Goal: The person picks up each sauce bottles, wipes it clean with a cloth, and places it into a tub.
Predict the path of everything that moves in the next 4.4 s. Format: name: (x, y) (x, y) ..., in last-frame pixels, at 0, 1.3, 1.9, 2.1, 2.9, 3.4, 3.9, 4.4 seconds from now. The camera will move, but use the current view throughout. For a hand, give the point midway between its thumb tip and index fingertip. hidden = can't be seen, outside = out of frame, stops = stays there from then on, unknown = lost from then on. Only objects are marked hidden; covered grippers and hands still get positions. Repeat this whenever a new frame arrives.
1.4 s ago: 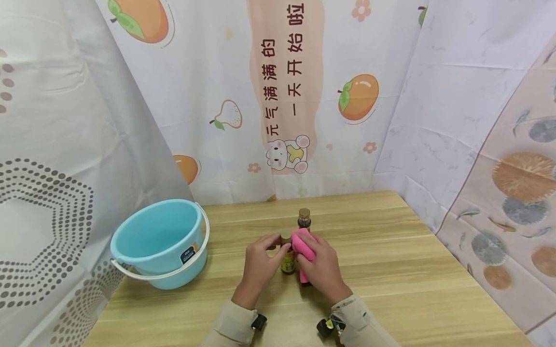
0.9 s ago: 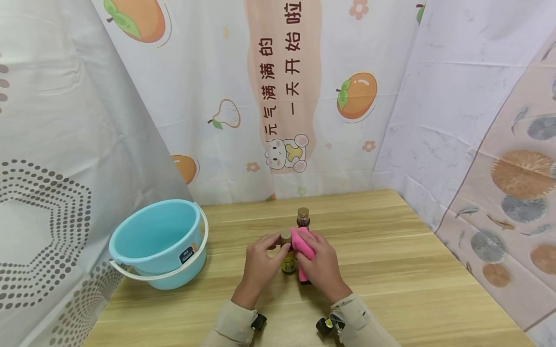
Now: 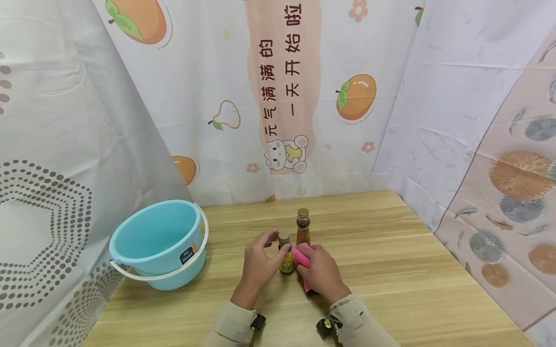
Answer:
pink cloth: (302, 259) (303, 246) (303, 252) (303, 255) (302, 260) (301, 254) (303, 248) (302, 254)
right hand: (294, 259) (295, 243) (296, 250) (295, 253) (292, 261) (293, 252) (294, 245) (295, 253)

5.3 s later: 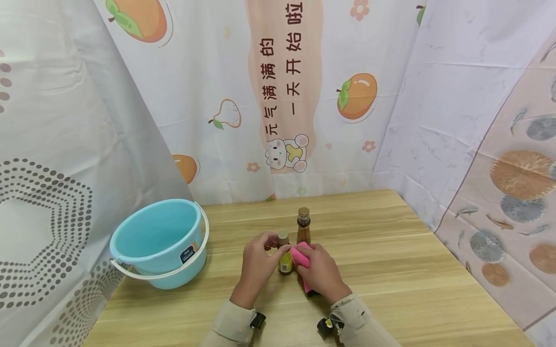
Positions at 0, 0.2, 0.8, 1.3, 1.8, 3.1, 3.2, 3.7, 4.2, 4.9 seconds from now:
right hand: (293, 259) (294, 257) (295, 245) (295, 252) (295, 260) (296, 245) (296, 246) (296, 254) stops

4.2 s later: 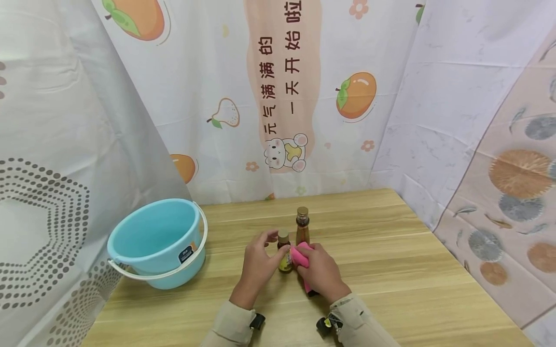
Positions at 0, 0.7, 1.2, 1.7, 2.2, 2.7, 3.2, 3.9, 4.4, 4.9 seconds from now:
pink cloth: (301, 259) (300, 257) (302, 248) (302, 250) (301, 258) (301, 257) (301, 252) (303, 248) (302, 254) (301, 258)
right hand: (294, 260) (294, 256) (295, 246) (295, 251) (295, 258) (295, 259) (295, 251) (295, 246) (295, 253) (294, 259)

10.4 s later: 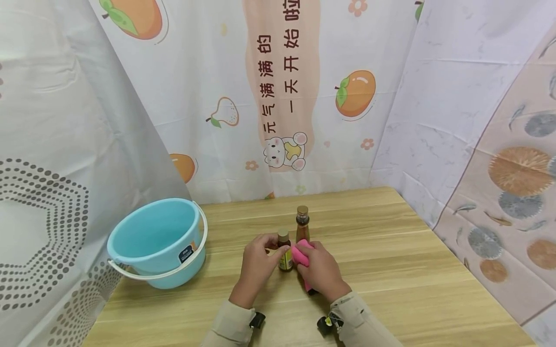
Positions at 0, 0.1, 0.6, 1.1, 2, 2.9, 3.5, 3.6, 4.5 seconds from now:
pink cloth: (301, 256) (301, 256) (303, 246) (303, 243) (302, 253) (299, 257) (301, 247) (302, 245) (302, 251)
right hand: (294, 257) (295, 255) (295, 243) (296, 244) (295, 256) (294, 262) (294, 248) (295, 245) (295, 252)

